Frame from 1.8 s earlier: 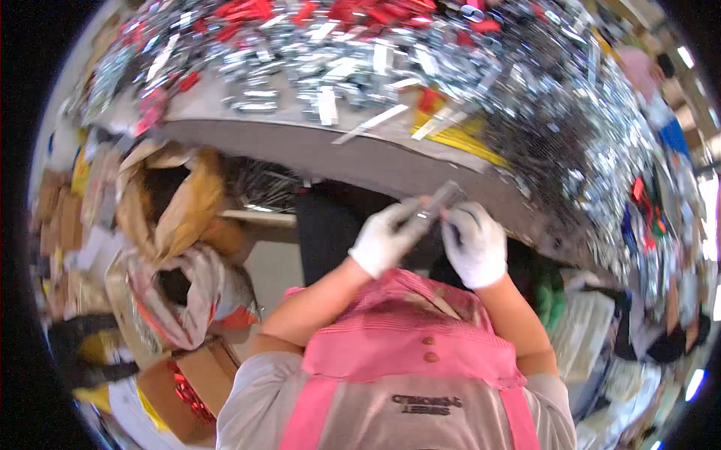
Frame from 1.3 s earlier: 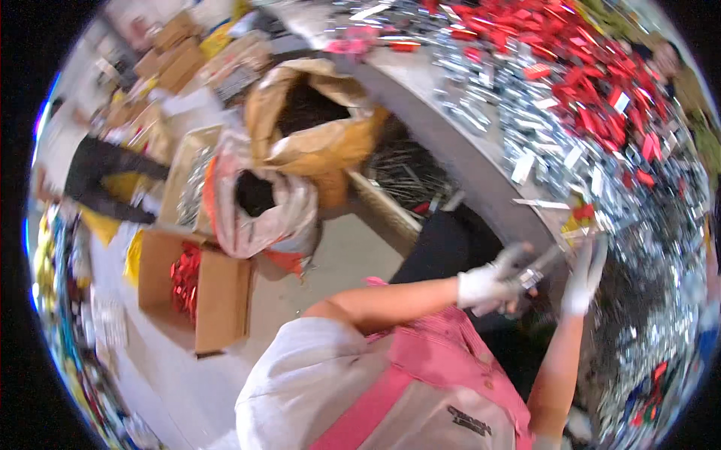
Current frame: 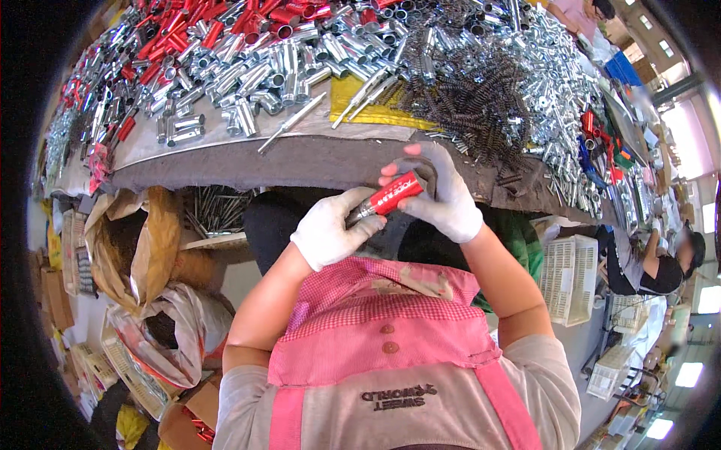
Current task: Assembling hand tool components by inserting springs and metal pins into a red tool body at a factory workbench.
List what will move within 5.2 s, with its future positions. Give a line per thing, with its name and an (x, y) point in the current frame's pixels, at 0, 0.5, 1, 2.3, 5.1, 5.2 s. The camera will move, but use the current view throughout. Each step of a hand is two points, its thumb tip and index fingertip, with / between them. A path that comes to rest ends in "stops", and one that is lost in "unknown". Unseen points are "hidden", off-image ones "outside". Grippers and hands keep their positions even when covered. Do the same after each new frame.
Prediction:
long chrome barrel tube: (363, 211) (402, 219) (414, 240) hidden (305, 162) (309, 169)
red metal sleeve: (395, 193) (456, 212) (445, 234) (427, 258) (362, 196) (363, 202)
left hand: (384, 226)/(376, 199) (406, 243)/(393, 219) (420, 255)/(418, 213) (431, 277)/(435, 250) (291, 114)/(314, 110) (297, 121)/(316, 119)
right hand: (400, 204)/(401, 158) (444, 230)/(446, 198) (449, 225)/(449, 218) (500, 232)/(490, 228) (395, 245)/(388, 229) (398, 244)/(388, 228)

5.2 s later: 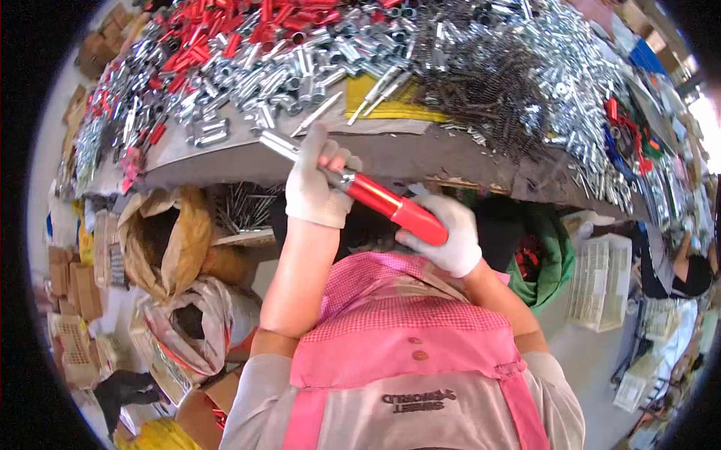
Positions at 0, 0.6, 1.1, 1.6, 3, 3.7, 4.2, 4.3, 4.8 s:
long chrome barrel tube: (319, 164) (352, 156) (380, 153) (448, 198) (422, 211) (423, 243) (415, 236) (407, 234) (349, 198)
red metal sleeve: (373, 195) (394, 188) (393, 203) (412, 236) hidden hidden hidden hidden (390, 242)
red pistol-grip handle: (421, 223) (433, 222) (411, 249) hidden hidden (333, 252) (322, 244) (320, 245) (418, 273)
small steel nozzle: hidden hidden hidden (524, 154) (459, 181) (479, 223) (472, 216) (439, 198) (284, 125)
chrome end cap: hidden hidden hidden hidden (492, 153) (460, 230) (450, 224) (445, 217) (301, 143)
left hand: (305, 121)/(324, 118) (344, 118)/(362, 127) (369, 145)/(393, 140) (450, 204)/(451, 196) (417, 222)/(427, 217) (424, 254)/(430, 237) (432, 241)/(431, 220) (429, 238)/(425, 219) (307, 164)/(327, 141)
right hand: (410, 237)/(403, 222) (426, 231)/(411, 217) (541, 154)/(536, 141) (534, 157)/(527, 147) (499, 164)/(485, 140) (472, 222)/(458, 171) (480, 180)/(467, 181) (471, 191)/(459, 171) (407, 297)/(407, 233)

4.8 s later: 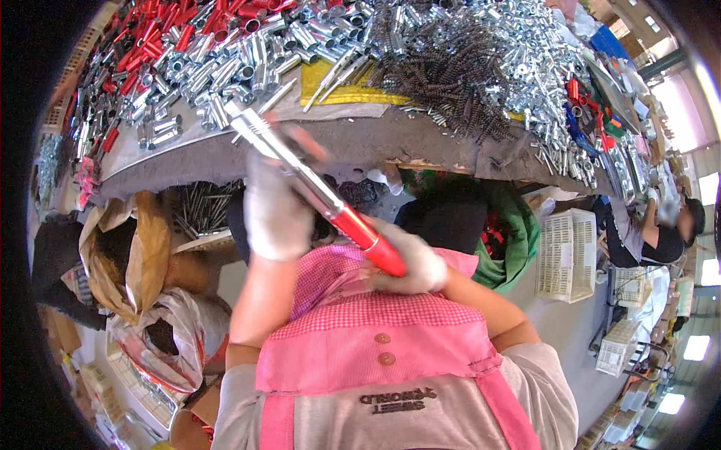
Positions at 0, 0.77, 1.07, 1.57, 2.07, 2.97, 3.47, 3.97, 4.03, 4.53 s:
long chrome barrel tube: (306, 183) hidden hidden hidden hidden hidden (410, 222) (459, 386) (452, 383) (447, 389)
red metal sleeve: (353, 227) (370, 256) (367, 255) hidden hidden hidden (474, 264) (438, 403) (436, 404) (429, 405)
red pistol-grip handle: (385, 258) (376, 261) (371, 252) hidden hidden hidden (502, 286) (433, 418) (422, 409) (420, 414)
small steel nozzle: (234, 110) hidden hidden hidden hidden hidden (402, 208) hidden hidden hidden
chrome end cap: (252, 128) hidden hidden hidden hidden hidden (413, 217) (482, 368) (470, 365) hidden
left hand: (259, 150)/(280, 125) (374, 255)/(374, 252) (357, 248)/(355, 245) (367, 216)/(360, 218) (348, 216)/(346, 214) (349, 228)/(347, 210) (463, 256)/(472, 252) (439, 251)/(453, 243) (431, 249)/(445, 241) (412, 249)/(430, 234)
right hand: (376, 284)/(369, 216) (388, 270)/(387, 249) (377, 258)/(376, 242) (363, 245)/(368, 232) (354, 241)/(359, 230) (358, 238)/(368, 227) (487, 305)/(514, 289) (426, 409)/(424, 409) (423, 412)/(422, 413) (395, 401)/(401, 397)

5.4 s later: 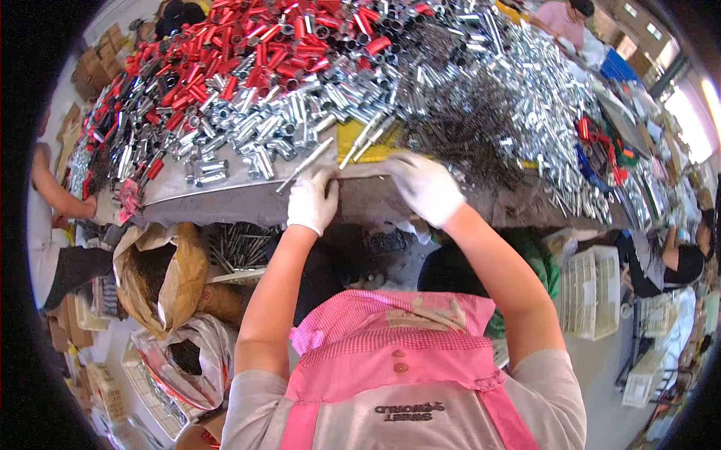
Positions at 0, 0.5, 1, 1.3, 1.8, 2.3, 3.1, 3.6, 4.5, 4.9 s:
steel piston rod: (362, 139) (402, 147) (451, 156) (430, 183) (394, 195) (366, 180) (362, 174) (349, 169) (334, 159) (327, 155)
short chrome sleeve: hidden hidden (353, 139) (389, 200) (364, 185) (360, 230) (350, 215) (339, 209) (316, 182) (314, 181)
small dark coil spring: hidden hidden hidden hidden hidden hidden (422, 89) (421, 97) (394, 123) (382, 164)
left hand: (333, 181)/(333, 173) (339, 121)/(344, 114) (346, 136)/(355, 128) (378, 203)/(389, 185) (362, 188)/(381, 183) (355, 197)/(369, 187) (349, 191)/(357, 176) (334, 183)/(346, 170) (376, 153)/(358, 124) (369, 183)/(371, 171)
right hand: (398, 180)/(387, 170) (396, 149)/(393, 141) (476, 156)/(467, 146) (437, 182)/(427, 177) (425, 199)/(411, 179) (456, 82)/(445, 76) (424, 89)/(422, 82) (420, 98)/(421, 93) (406, 114)/(400, 109) (391, 163)/(384, 161)

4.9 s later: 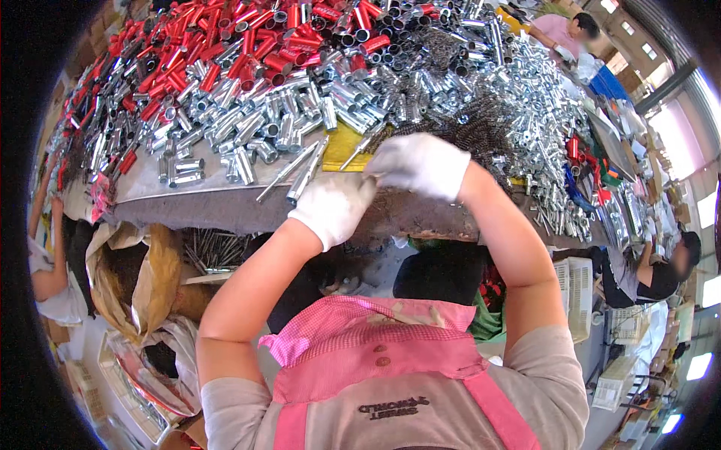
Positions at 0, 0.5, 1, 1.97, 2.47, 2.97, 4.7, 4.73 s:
steel piston rod: (314, 161) (316, 159) (318, 158) (353, 170) (366, 180) hidden hidden hidden
short chrome sleeve: (299, 189) (302, 194) (305, 200) (342, 217) (350, 218) (357, 271) hidden hidden
small dark coil spring: (373, 175) (404, 172) (407, 181) (360, 150) (371, 171) hidden hidden hidden
long chrome barrel tube: hidden hidden hidden hidden (507, 69) (411, 230) (371, 235) (372, 235)
left hand: (357, 194)/(360, 182) (331, 133)/(313, 111) (303, 174)/(311, 164) (344, 198)/(349, 187) (349, 198)/(361, 200) (369, 241)/(389, 247) (357, 239)/(368, 227) (359, 241)/(366, 226)
right hand: (384, 177)/(376, 173) (404, 172)/(401, 162) (418, 177)/(410, 170) (475, 63)/(465, 40) (511, 68)/(506, 59) (431, 215)/(417, 203) (392, 236)/(391, 226) (391, 239)/(390, 230)

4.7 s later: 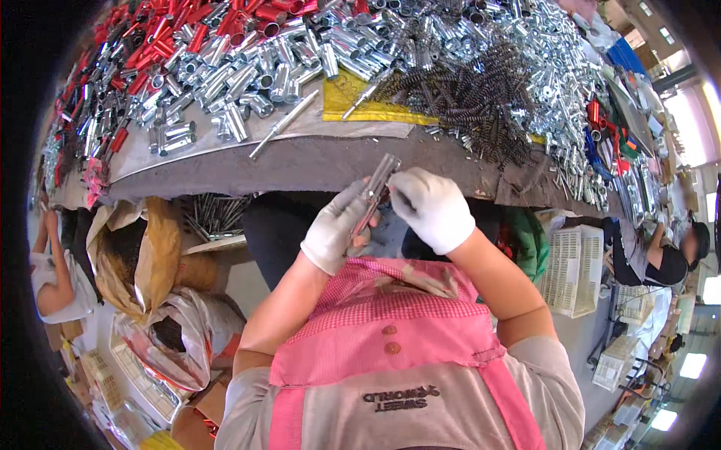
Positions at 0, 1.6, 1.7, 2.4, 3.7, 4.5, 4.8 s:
long chrome barrel tube: (376, 192) (375, 199) (373, 202) (335, 195) hidden (406, 271) hidden
red metal sleeve: hidden (418, 179) (414, 185) (351, 164) (423, 247) (429, 225) (386, 263)
dark coil spring: hidden hidden hidden (404, 52) (440, 239) (446, 195) (416, 246)
left hand: (362, 199)/(370, 182) (384, 225)/(373, 199) (384, 227)/(372, 201) (369, 189)/(355, 168) (431, 266)/(428, 243) (443, 253)/(438, 235) (393, 284)/(385, 263)
right hand: (398, 197)/(396, 186) (409, 206)/(399, 175) (403, 211)/(394, 181) (413, 53)/(415, 43) (500, 252)/(499, 246) (489, 268)/(477, 258) (456, 269)/(451, 252)

